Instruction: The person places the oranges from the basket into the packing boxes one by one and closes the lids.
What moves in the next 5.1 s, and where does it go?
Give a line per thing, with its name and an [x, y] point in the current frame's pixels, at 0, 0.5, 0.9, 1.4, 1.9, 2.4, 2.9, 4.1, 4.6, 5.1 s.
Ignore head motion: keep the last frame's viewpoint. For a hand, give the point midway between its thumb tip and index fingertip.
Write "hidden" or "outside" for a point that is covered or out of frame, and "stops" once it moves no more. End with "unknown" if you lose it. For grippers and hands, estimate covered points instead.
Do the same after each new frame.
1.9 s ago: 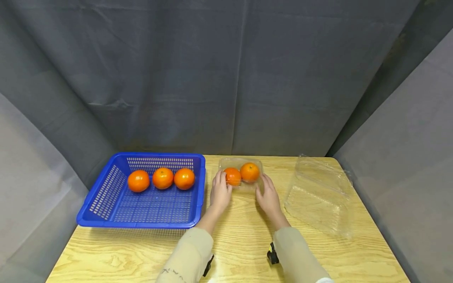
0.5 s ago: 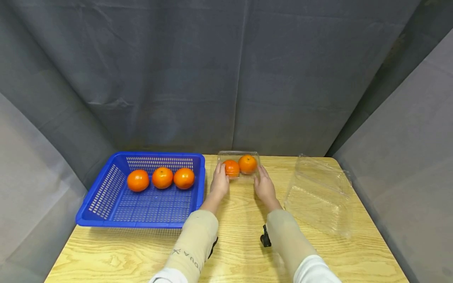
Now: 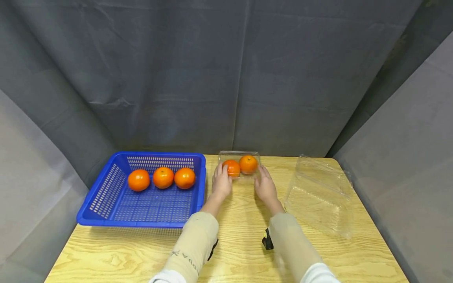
open clear plastic clamshell box: [320, 197] [320, 197] [320, 197] [320, 197] [320, 197] [320, 197] [320, 197] [313, 199] [306, 202] [302, 205]
left hand: [236, 170] [244, 174] [256, 182] [271, 186] [284, 189] [288, 193] [291, 197] [286, 206] [283, 214] [280, 219]
right hand: [263, 171] [268, 177] [285, 183] [315, 192] [346, 207] [358, 219] [355, 221] [349, 227] [346, 230] [343, 233]

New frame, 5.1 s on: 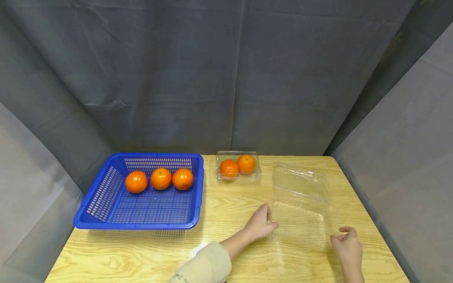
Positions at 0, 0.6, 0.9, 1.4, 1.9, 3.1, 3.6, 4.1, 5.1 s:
open clear plastic clamshell box: [301, 204] [297, 207] [297, 207] [297, 207] [296, 205] [285, 200] [273, 198] [264, 197] [250, 195]
left hand: [279, 218] [274, 195] [273, 189] [277, 189] [276, 190] [265, 190] [253, 190] [245, 189] [231, 188]
right hand: [342, 231] [340, 234] [340, 235] [340, 235] [339, 235] [326, 228] [314, 224] [304, 221] [289, 219]

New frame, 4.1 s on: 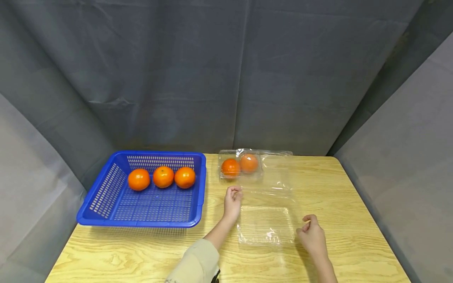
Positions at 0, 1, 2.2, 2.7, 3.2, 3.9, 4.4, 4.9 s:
open clear plastic clamshell box: [265, 197] [252, 194] [246, 192] stops
left hand: [246, 189] [233, 187] [225, 183] [228, 183] [235, 182] [223, 172] [207, 168] [200, 171]
right hand: [306, 222] [291, 219] [283, 212] stops

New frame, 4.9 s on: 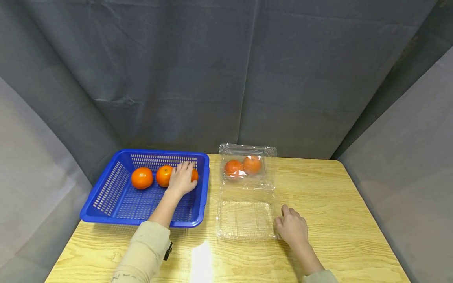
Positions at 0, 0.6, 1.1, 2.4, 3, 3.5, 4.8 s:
orange: [190, 176] [190, 177] [191, 177] [191, 174] [194, 168] [208, 166] [254, 191]
left hand: [203, 171] [203, 173] [202, 175] [201, 172] [204, 166] [217, 166] [261, 191]

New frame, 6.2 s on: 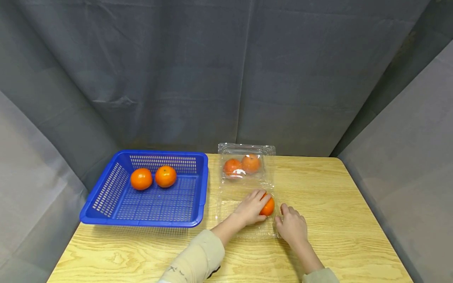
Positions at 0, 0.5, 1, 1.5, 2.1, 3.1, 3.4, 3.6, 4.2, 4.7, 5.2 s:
left hand: [274, 204] [274, 204] [274, 202] [264, 193] [239, 177] [191, 169] [185, 170] stops

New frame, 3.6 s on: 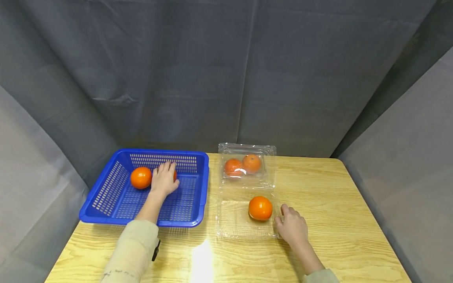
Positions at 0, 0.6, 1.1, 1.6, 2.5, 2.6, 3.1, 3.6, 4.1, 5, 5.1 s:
orange: [169, 175] [168, 174] [169, 174] [172, 173] [184, 165] [187, 165] [202, 166] [217, 176] [228, 187] [238, 208] [239, 209]
left hand: [185, 170] [181, 172] [181, 173] [184, 171] [196, 164] [198, 163] [211, 165] [226, 176] [237, 188] [248, 208] [249, 209]

